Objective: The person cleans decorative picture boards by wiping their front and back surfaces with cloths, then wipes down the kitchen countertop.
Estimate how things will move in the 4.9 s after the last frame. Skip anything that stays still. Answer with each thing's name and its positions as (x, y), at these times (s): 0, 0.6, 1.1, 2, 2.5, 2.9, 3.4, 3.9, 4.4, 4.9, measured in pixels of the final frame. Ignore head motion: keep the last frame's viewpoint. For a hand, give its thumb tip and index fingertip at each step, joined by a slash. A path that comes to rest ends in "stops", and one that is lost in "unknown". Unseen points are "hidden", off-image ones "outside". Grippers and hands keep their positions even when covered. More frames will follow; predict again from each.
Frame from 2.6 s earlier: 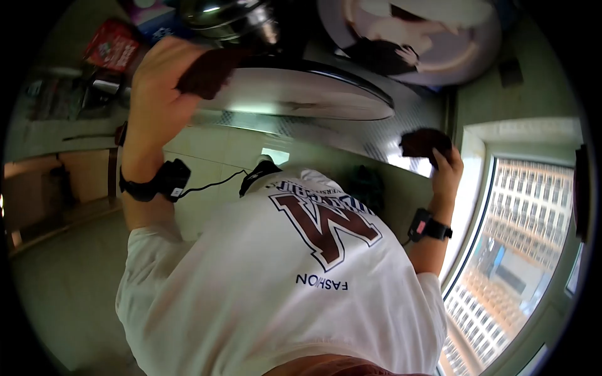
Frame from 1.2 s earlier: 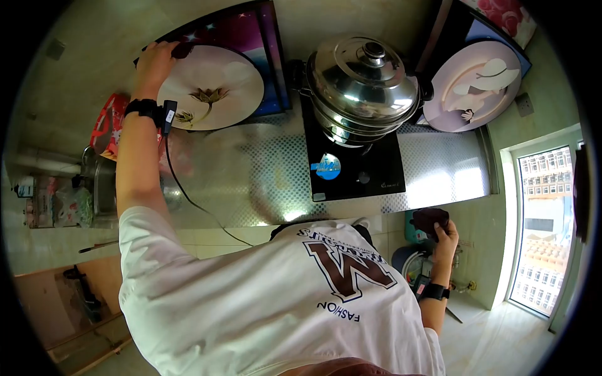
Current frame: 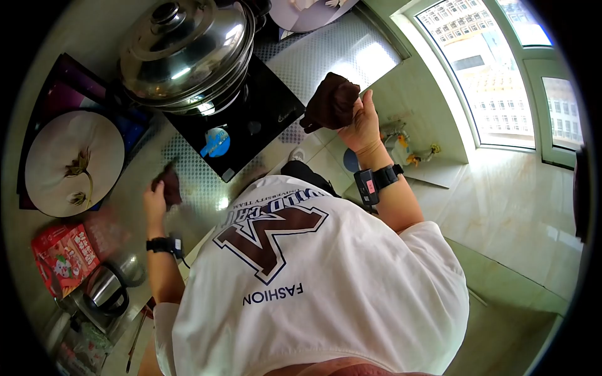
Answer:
dark brown cloth: (169, 184) (257, 137) (362, 79) (366, 59) (382, 81) (364, 68) (392, 56) (419, 47) hidden outside
dark brown cloth: (330, 102) (344, 68) (366, 51) (376, 49) (390, 53) (374, 45) (379, 45) (425, 36) (426, 69) (432, 83)
left hand: (158, 182)/(156, 177) (261, 125)/(263, 121) (363, 59)/(354, 65) (366, 41)/(357, 49) (383, 47)/(378, 51) (367, 43)/(355, 38) (359, 38)/(355, 36) (420, 32)/(415, 20) unknown
right hand: (370, 90)/(336, 84) (370, 64)/(347, 53) (378, 55)/(364, 42) (385, 45)/(374, 42) (401, 41)/(390, 36) (389, 48)/(384, 37) (391, 40)/(388, 34) (414, 21)/(408, 13) (416, 62)/(420, 55) (437, 74)/(424, 67)

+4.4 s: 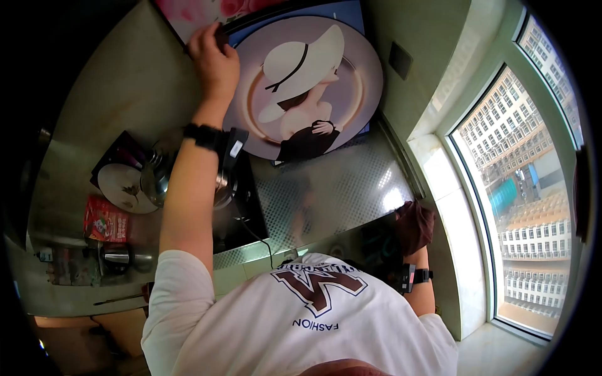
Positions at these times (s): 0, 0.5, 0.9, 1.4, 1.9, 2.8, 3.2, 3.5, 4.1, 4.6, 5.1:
round lady-in-hat picture board: (301, 86) (301, 86) (298, 93) (323, 134) (326, 210) (328, 237) (325, 228) (327, 229) (325, 230) (322, 228) (325, 220)
dark brown cloth: (222, 38) (242, 43) (231, 96) (248, 170) (206, 215) (235, 209) (244, 226) (279, 216) (309, 220) (284, 219) (294, 225)
dark brown cloth: (414, 226) (426, 243) (425, 224) (403, 210) (389, 260) (366, 305) (374, 278) (366, 282) (363, 284) (358, 280) (373, 266)
left hand: (231, 46)/(217, 28) (241, 46)/(236, 30) (252, 72)/(242, 50) (264, 159)/(258, 140) (226, 208)/(222, 180) (215, 188)/(230, 183) (234, 209)/(238, 192) (252, 203)/(253, 189) (319, 214)/(308, 196) (293, 222)/(289, 207) (301, 230)/(297, 213)
right hand: (404, 213)/(411, 204) (438, 230)/(425, 218) (418, 208)/(421, 195) (397, 192)/(398, 193) (386, 240)/(392, 228) (375, 300)/(370, 295) (379, 268)/(373, 267) (373, 269)/(367, 268) (371, 270)/(363, 268) (369, 267)/(360, 267) (382, 251)/(376, 251)

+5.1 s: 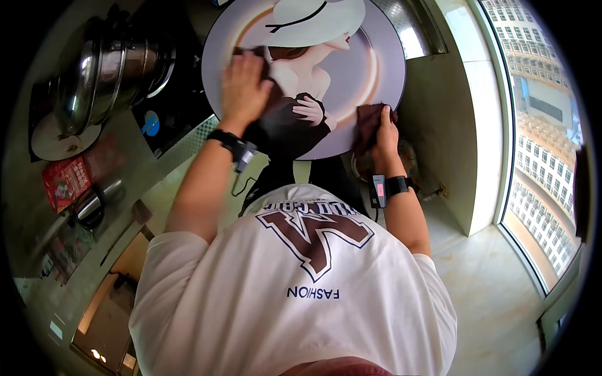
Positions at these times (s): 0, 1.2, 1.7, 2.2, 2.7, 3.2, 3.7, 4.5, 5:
dark brown cloth: (258, 77) (229, 70) stops
dark brown cloth: (373, 127) (348, 38) (291, 42) (297, 33) (323, 25) (292, 42) (313, 78) (318, 63) (324, 61)
left hand: (270, 83)/(260, 60) (239, 68)/(221, 51) stops
right hand: (388, 108)/(377, 108) (333, 48)/(336, 26) (301, 21)/(313, 1) (298, 23)/(309, 14) outside (308, 107)/(311, 79) (324, 46)/(326, 37) (299, 45)/(297, 26) (340, 44)/(338, 21)

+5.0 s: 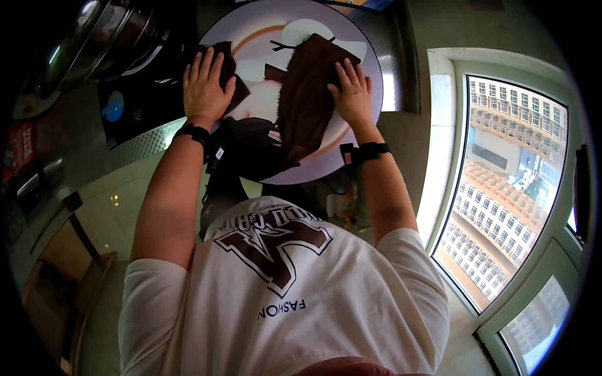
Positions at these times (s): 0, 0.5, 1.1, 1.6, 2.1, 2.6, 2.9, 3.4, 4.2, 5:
dark brown cloth: (311, 96) (320, 97) (320, 90) (319, 92) (327, 75) (326, 66) (326, 66) (322, 64) (290, 105) (364, 65)
right hand: (332, 84)/(340, 62) (306, 74)/(318, 52) (297, 65)/(315, 39) (305, 166)/(300, 161) (338, 93)/(333, 87) (343, 73)/(346, 69) (358, 66)/(364, 61) (325, 45)/(332, 37) (277, 133)/(271, 104) (338, 63)/(355, 47)

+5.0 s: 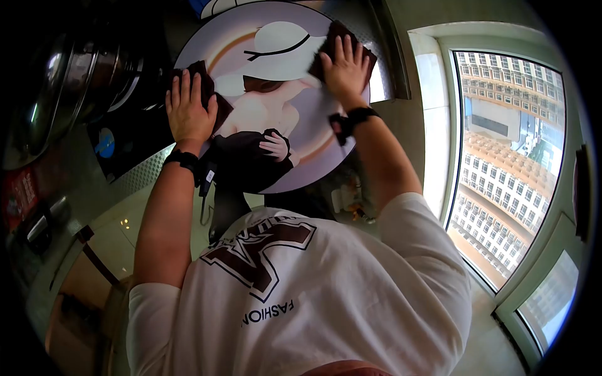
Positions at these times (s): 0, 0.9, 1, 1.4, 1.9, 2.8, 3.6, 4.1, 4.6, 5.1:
dark brown cloth: (200, 96) (202, 96) (200, 97) (298, 141) (283, 127) (300, 149) (198, 109) (205, 109) stops
dark brown cloth: (343, 58) (339, 92) (339, 75) (340, 76) hidden hidden (340, 72) (337, 65) (220, 54) (327, 37)
left hand: (210, 95)/(197, 73) (212, 95)/(198, 74) (213, 96)/(199, 75) (301, 159)/(306, 132) (292, 135)/(293, 107) (308, 181)/(321, 152) (219, 119)/(207, 89) (229, 123)/(212, 91) stops
right hand: (317, 61)/(332, 41) (318, 99)/(324, 75) (319, 78)/(331, 57) (320, 75)/(334, 54) unknown

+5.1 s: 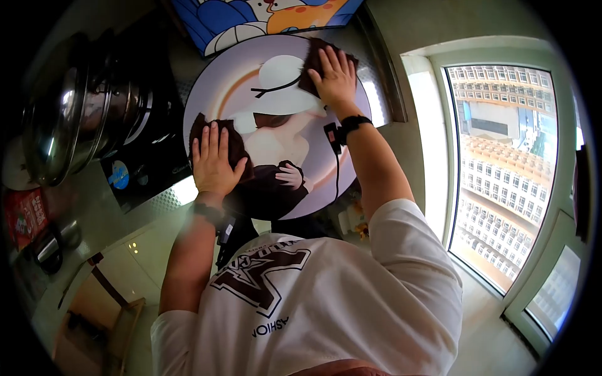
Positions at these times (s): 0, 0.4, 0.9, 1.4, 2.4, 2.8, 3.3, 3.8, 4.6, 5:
dark brown cloth: (220, 147) (223, 149) (224, 149) (223, 148) (284, 154) (283, 158) (237, 155) (282, 110) (252, 142) (273, 98)
dark brown cloth: (327, 70) (347, 147) (345, 132) (336, 99) stops
left hand: (242, 158)/(224, 128) (243, 157)/(226, 128) (244, 157)/(226, 127) (245, 157)/(227, 127) (281, 171)/(288, 137) (265, 167)/(256, 156) (246, 163)/(234, 143) (297, 143)/(300, 111) (257, 164)/(258, 129) (290, 125)/(289, 98)
right hand: (309, 71)/(321, 51) (334, 147)/(358, 135) (321, 136)/(337, 117) (311, 98)/(327, 79) unknown

